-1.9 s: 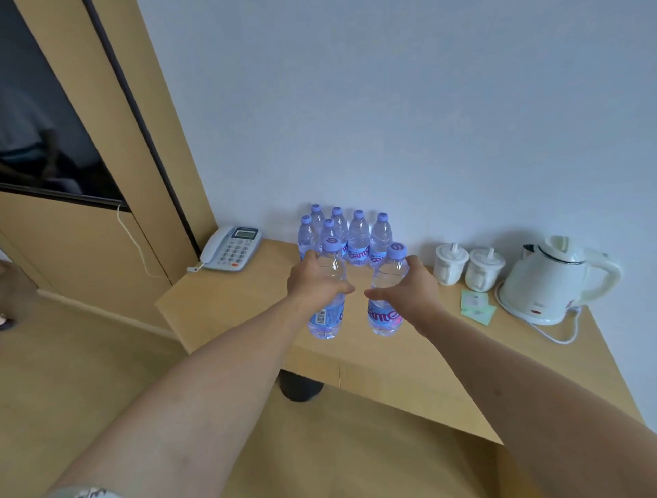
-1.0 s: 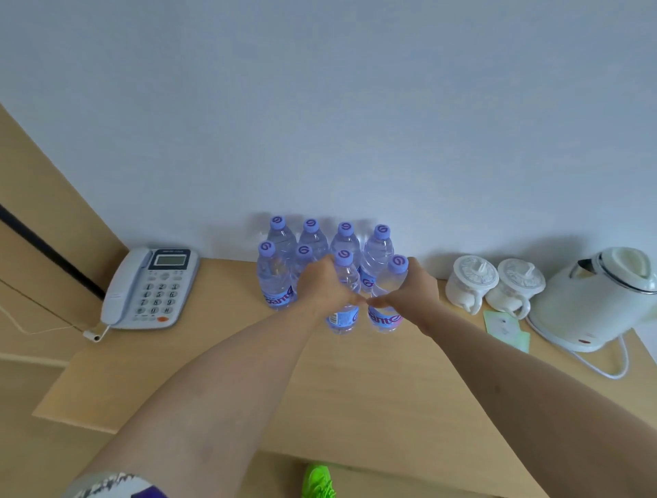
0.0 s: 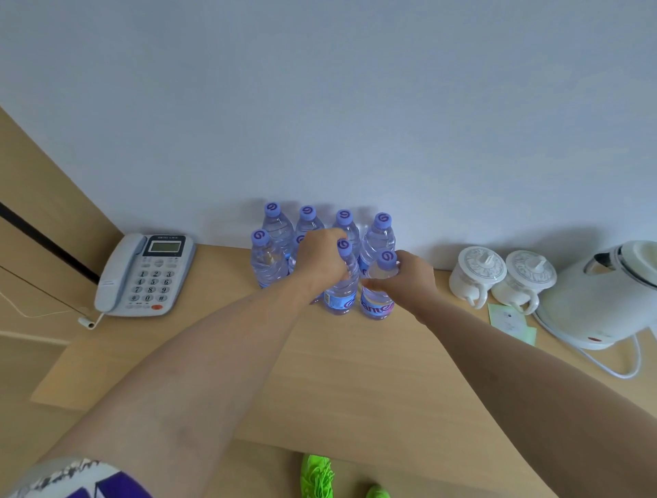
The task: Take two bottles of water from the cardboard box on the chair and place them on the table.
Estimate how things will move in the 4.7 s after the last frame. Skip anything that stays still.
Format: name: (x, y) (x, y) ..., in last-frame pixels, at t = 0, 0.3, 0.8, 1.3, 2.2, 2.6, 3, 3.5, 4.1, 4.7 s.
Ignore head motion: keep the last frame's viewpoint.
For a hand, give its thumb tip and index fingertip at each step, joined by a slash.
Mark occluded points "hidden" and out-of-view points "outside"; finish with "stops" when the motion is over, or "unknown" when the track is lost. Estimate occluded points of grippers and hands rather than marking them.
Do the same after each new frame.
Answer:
clear water bottle with purple cap: (380, 285) (377, 282) (377, 279) (375, 277) (369, 276) (369, 276) (369, 276) (369, 276) (369, 276) hidden
left hand: (334, 264)/(340, 253) (330, 260)/(349, 244) (336, 262)/(349, 249) (335, 261)/(351, 243) (316, 256)/(317, 234) (274, 251)/(278, 230) (266, 251)/(271, 238) (278, 238)/(280, 221) (494, 314)/(501, 276) unknown
right hand: (364, 280)/(380, 267) (364, 279)/(386, 258) (369, 272)/(387, 254) (377, 271)/(377, 251) (368, 267)/(384, 240) (317, 260)/(323, 233) (297, 255)/(306, 241) (299, 248)/(317, 223) (516, 366)/(568, 328) unknown

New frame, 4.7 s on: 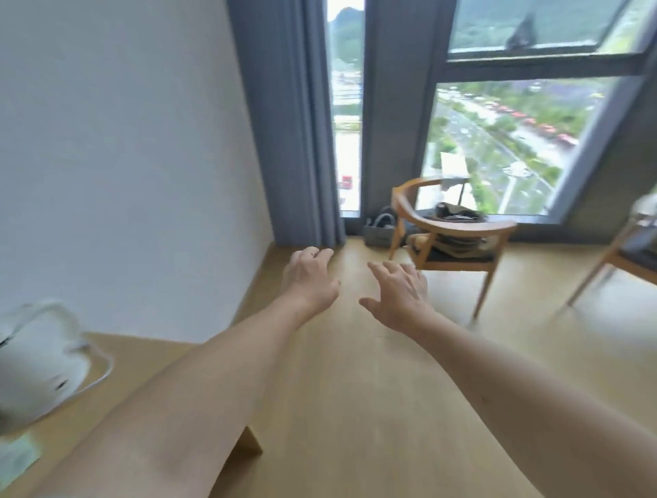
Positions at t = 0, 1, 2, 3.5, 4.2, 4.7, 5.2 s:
left hand: (338, 276)/(327, 251) outside outside outside outside outside outside
right hand: (357, 295)/(369, 261) outside outside outside outside outside outside

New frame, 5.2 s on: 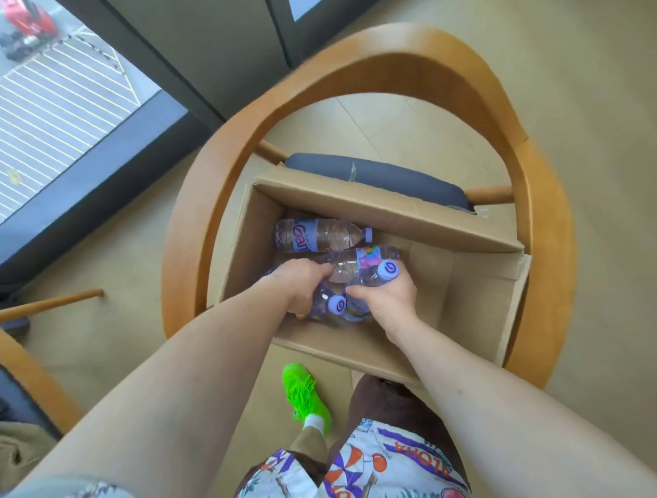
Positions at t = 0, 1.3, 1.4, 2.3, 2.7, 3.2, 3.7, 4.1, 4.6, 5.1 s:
clear water bottle with colorful label: (311, 296) outside outside outside outside outside outside outside outside outside
clear water bottle with colorful label: (369, 291) outside outside outside outside outside outside outside outside outside
right hand: (346, 291)/(372, 272) outside outside outside outside outside outside outside outside outside

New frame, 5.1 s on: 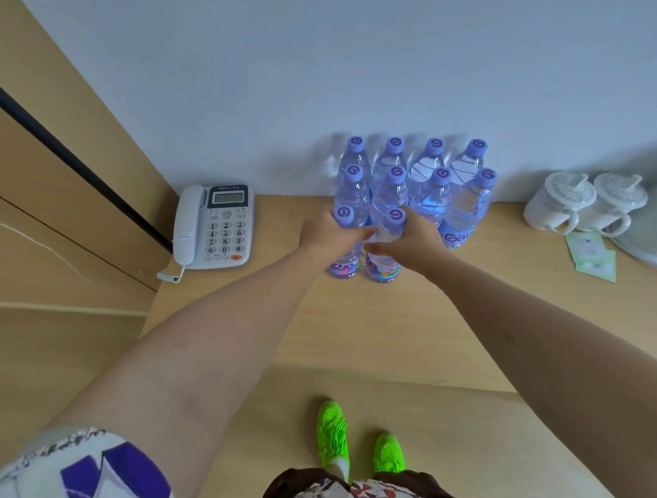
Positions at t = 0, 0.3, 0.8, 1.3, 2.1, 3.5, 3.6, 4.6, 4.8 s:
clear water bottle with colorful label: (345, 243) (345, 241) (347, 237) (349, 235) (350, 233) (359, 237) (359, 238) (337, 246) (337, 246)
clear water bottle with colorful label: (386, 246) (389, 244) (388, 240) (387, 238) (391, 235) (407, 241) (407, 243) (396, 301) (396, 301)
left hand: (375, 225)/(351, 224) (360, 225)/(348, 222) (360, 221)/(344, 220) (369, 219)/(340, 218) (364, 220)/(344, 213) (366, 219)/(341, 216) (367, 219)/(342, 217) (485, 199)/(467, 150) outside
right hand: (364, 243)/(385, 222) (371, 245)/(394, 219) (378, 238)/(394, 213) (378, 232)/(394, 210) (384, 232)/(396, 207) (393, 231)/(394, 205) (396, 231)/(395, 208) (467, 252)/(507, 212) (637, 312)/outside

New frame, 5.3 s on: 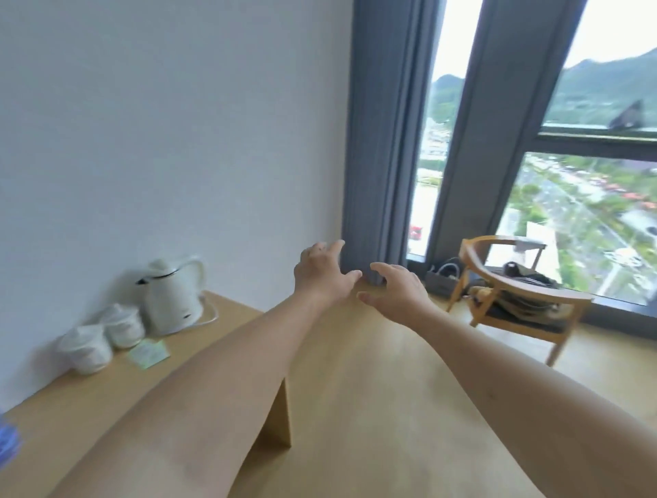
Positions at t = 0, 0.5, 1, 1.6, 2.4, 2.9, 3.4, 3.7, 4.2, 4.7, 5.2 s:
left hand: (359, 270)/(338, 242) (628, 278)/(611, 247) outside outside outside outside outside outside outside outside outside
right hand: (357, 292)/(372, 262) (621, 299)/(639, 278) outside outside outside outside outside outside outside outside outside

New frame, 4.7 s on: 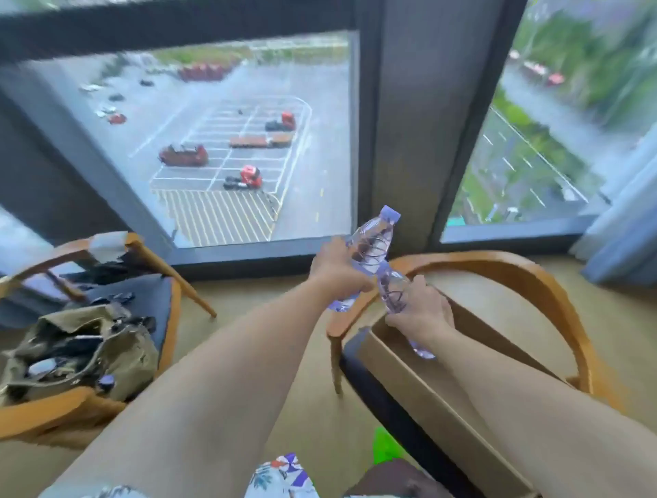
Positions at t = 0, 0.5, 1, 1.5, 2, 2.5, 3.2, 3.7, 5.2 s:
clear water bottle with purple cap: (363, 257) outside hidden hidden hidden hidden hidden hidden hidden
clear water bottle with purple cap: (407, 312) outside hidden hidden hidden hidden hidden hidden hidden
left hand: (369, 283)/(350, 259) outside unknown
right hand: (388, 316)/(410, 293) outside unknown

